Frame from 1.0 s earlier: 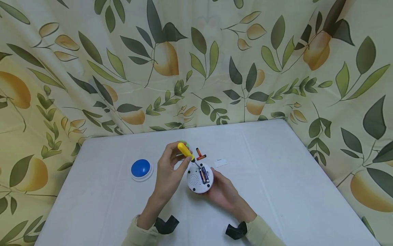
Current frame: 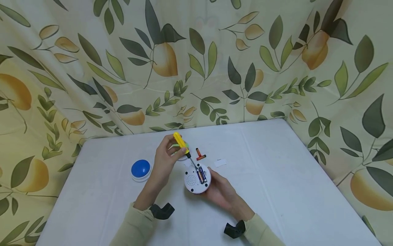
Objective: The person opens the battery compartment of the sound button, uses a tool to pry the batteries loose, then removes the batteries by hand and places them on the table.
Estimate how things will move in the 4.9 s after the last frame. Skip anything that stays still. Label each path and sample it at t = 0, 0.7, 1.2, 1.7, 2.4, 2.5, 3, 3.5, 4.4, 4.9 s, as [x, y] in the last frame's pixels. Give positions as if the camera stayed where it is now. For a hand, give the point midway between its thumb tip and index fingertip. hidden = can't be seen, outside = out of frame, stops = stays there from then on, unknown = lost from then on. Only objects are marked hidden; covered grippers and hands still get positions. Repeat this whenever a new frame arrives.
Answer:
yellow-handled screwdriver: [185, 148] [185, 149] [185, 153] [185, 154] [184, 148] [184, 147] [187, 152] [190, 164] [194, 183] [202, 196]
left hand: [191, 143] [189, 142] [189, 146] [189, 146] [188, 141] [188, 140] [193, 148] [198, 163] [202, 182] [211, 196]

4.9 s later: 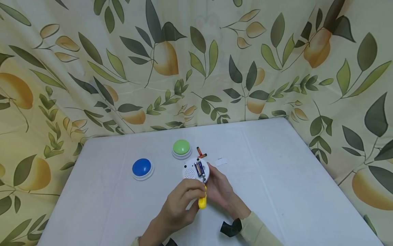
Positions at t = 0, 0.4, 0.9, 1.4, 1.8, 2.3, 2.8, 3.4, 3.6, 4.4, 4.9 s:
pink sound button with white base: [196, 170] [195, 170] [196, 169] [198, 169] [198, 169] [201, 169] [209, 169] [218, 166] [219, 165] [218, 167] [216, 168]
yellow-handled screwdriver: [203, 195] [207, 198] [208, 200] [210, 200] [210, 200] [204, 200] [197, 195] [191, 191] stops
purple and orange battery: [198, 169] [197, 167] [199, 166] [200, 166] [201, 166] [204, 166] [211, 166] [220, 163] [222, 162] [221, 164] [219, 165]
purple and orange battery: [201, 167] [200, 167] [202, 165] [204, 164] [204, 165] [207, 165] [214, 165] [223, 162] [225, 162] [224, 164] [222, 165]
left hand: [212, 195] [216, 201] [218, 206] [219, 208] [219, 208] [213, 202] [206, 198] [201, 195] stops
right hand: [209, 162] [211, 161] [212, 159] [213, 159] [214, 160] [216, 159] [222, 159] [232, 157] [233, 157] [232, 159] [230, 159]

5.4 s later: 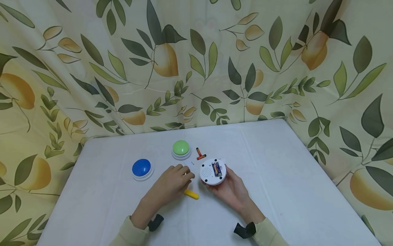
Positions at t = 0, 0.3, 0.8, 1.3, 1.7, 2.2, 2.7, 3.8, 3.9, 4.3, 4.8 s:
pink sound button with white base: [213, 172] [212, 175] [209, 181] [206, 184] [205, 185] [206, 186] [212, 186] [218, 186] stops
purple and orange battery: [215, 169] [213, 171] [210, 177] [208, 181] [207, 180] [207, 180] [208, 167] [216, 149] [216, 149] [218, 152] [218, 154]
purple and orange battery: [218, 169] [217, 171] [213, 176] [211, 179] [210, 180] [211, 181] [218, 182] [223, 182] stops
left hand: [199, 181] [203, 176] [208, 175] [207, 177] [206, 177] [207, 176] [210, 165] [219, 151] stops
right hand: [226, 162] [224, 164] [219, 168] [216, 171] [215, 172] [216, 173] [224, 174] [230, 175] stops

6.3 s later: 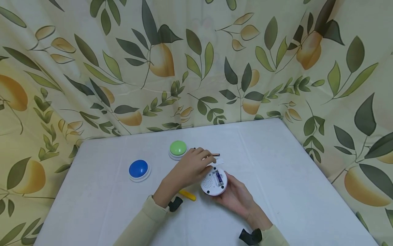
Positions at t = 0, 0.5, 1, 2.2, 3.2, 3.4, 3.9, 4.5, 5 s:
purple and orange battery: [219, 178] [217, 180] [214, 182] [214, 175] [208, 146] [208, 142] [210, 139] [212, 144] [213, 148]
left hand: [220, 165] [218, 176] [218, 181] [217, 172] [216, 148] [216, 144] [218, 140] [221, 146] [221, 150]

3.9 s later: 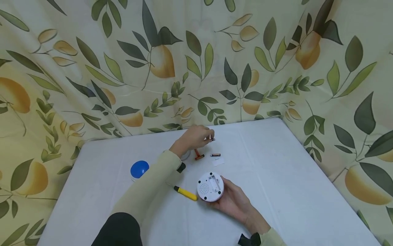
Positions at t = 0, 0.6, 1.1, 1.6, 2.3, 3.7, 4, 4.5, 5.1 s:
pink sound button with white base: [211, 187] [211, 187] [213, 186] [214, 185] [217, 181] [223, 179] [229, 177] [234, 171] [230, 174]
purple and orange battery: [211, 139] [213, 144] [214, 148] stops
left hand: [219, 140] [221, 146] [222, 150] [221, 150] [221, 146] [231, 167] [234, 168] [237, 170] [233, 174]
right hand: [223, 175] [224, 175] [225, 174] [226, 174] [229, 171] [231, 169] [234, 169] [238, 170] [233, 174]

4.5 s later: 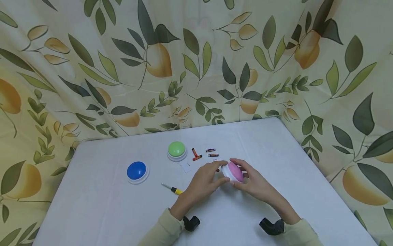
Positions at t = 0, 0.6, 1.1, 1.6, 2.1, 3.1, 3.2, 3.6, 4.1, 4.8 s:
pink sound button with white base: [232, 173] [229, 175] [224, 177] stops
left hand: [235, 171] [231, 174] [227, 176] [224, 176] [202, 171] [145, 169] [142, 169] [137, 171] [143, 172] [145, 170]
right hand: [237, 171] [232, 175] [226, 176] [226, 177] [218, 170] [169, 170] [166, 169] [156, 168] [152, 171] [153, 168]

